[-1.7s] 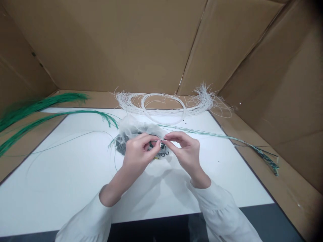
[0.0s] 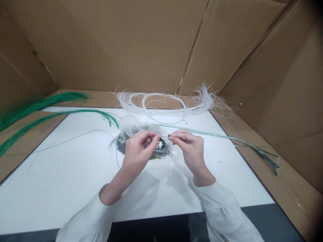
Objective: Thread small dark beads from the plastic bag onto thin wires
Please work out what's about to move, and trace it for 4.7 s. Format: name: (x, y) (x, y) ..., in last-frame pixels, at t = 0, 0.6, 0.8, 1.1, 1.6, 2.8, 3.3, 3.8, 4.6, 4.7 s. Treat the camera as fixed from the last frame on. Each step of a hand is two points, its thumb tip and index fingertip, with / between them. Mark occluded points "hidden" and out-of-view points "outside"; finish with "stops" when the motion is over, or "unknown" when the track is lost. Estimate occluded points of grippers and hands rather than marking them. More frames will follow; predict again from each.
small dark bead: (169, 136) (168, 136) (168, 136) (168, 136) (167, 136) (167, 136) (166, 138) stops
right hand: (169, 138)/(169, 136) (169, 138)/(169, 136) (169, 138)/(168, 136) (169, 138)/(168, 136) (169, 138)/(168, 136) (168, 139)/(166, 137) (166, 141)/(166, 140) stops

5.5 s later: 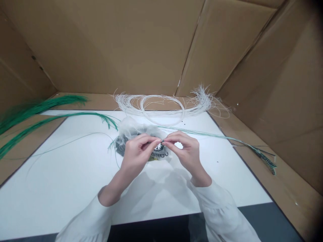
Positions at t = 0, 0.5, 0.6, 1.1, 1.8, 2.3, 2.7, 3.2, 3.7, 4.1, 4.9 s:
small dark bead: (163, 141) (164, 140) (164, 140) (164, 140) (165, 139) (165, 139) (166, 139) (168, 138) (170, 138) hidden hidden
left hand: (159, 141)/(161, 143) (159, 142)/(160, 141) (159, 141)/(160, 142) (158, 142)/(160, 143) (156, 140)/(158, 142) (156, 139)/(157, 141) (155, 139)/(158, 141) (154, 138)/(156, 140) (153, 139)/(156, 140) (158, 137)/(159, 140) (159, 142)/(159, 147)
right hand: (165, 142)/(164, 143) (166, 142)/(165, 142) (166, 142)/(166, 142) (166, 143)/(165, 141) (167, 142)/(166, 141) (166, 143)/(165, 141) (168, 142)/(166, 141) (171, 140)/(169, 141) (172, 141)/(172, 140) (162, 144)/(159, 143) (163, 145)/(157, 142)

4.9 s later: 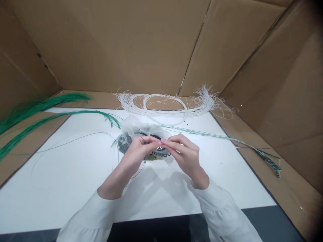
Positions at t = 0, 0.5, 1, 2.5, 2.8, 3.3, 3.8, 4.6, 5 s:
left hand: (162, 142)/(163, 146) (154, 136)/(154, 140) (166, 143)/(164, 152) (165, 143)/(168, 146) (165, 143)/(168, 146) (164, 144)/(168, 144) (163, 142)/(164, 147) (165, 144)/(166, 151) (164, 143)/(164, 148)
right hand: (166, 145)/(160, 142) (168, 141)/(167, 139) (169, 143)/(169, 141) (172, 140)/(169, 141) (171, 140)/(169, 141) (168, 141)/(168, 140) (169, 140)/(169, 148) (168, 142)/(167, 145) (168, 142)/(168, 145)

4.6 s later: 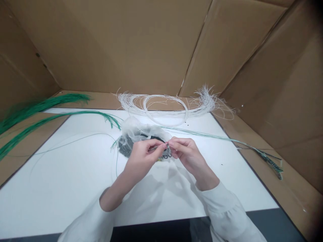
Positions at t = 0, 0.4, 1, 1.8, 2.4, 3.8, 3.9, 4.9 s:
thin green and white wire strand: (118, 154) (118, 154) (117, 154) (118, 154) (118, 155) (118, 145) (118, 145) (112, 151)
left hand: (166, 145)/(167, 152) (165, 145)/(165, 150) (165, 144)/(167, 151) (165, 144)/(166, 150) (162, 142)/(165, 153) (159, 143)/(155, 146) (157, 144)/(153, 146) (164, 141)/(163, 147)
right hand: (169, 143)/(168, 146) (169, 143)/(169, 146) (169, 143)/(168, 146) (168, 142)/(166, 146) (167, 141)/(164, 142) (185, 128)/(183, 131) (188, 127)/(185, 130) (166, 139)/(162, 141)

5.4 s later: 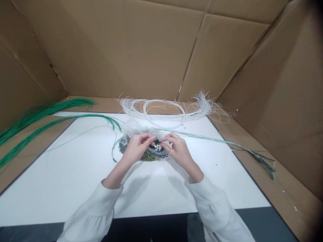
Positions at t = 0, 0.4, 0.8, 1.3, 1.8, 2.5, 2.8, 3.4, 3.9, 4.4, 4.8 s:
small dark bead: hidden hidden (162, 137) (161, 142) stops
left hand: (156, 138)/(156, 145) (154, 135)/(155, 140) (153, 136)/(154, 138) (155, 144)/(157, 145) (157, 147)/(159, 147) (155, 145)/(157, 145) (156, 144)/(157, 145) (157, 147)/(158, 147) stops
right hand: (162, 144)/(157, 142) (160, 147)/(158, 150) (164, 138)/(164, 137) (162, 145)/(163, 141) (162, 146)/(163, 144) (163, 145)/(165, 142) (162, 145)/(163, 140) (164, 144)/(166, 137) (163, 145)/(164, 140) stops

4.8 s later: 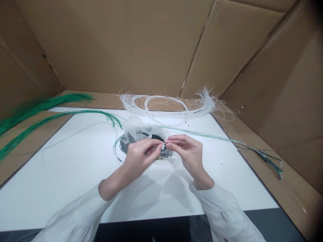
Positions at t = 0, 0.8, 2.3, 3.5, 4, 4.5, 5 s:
left hand: (161, 146)/(163, 147) (161, 146)/(163, 146) (161, 145)/(161, 143) (158, 140)/(157, 142) (158, 138)/(157, 142) (154, 132)/(158, 134) (157, 137)/(159, 142)
right hand: (167, 145)/(169, 139) (167, 145)/(166, 141) (165, 144)/(166, 140) (170, 137)/(165, 138) (160, 147)/(158, 148) (167, 137)/(165, 136) (168, 139)/(168, 136)

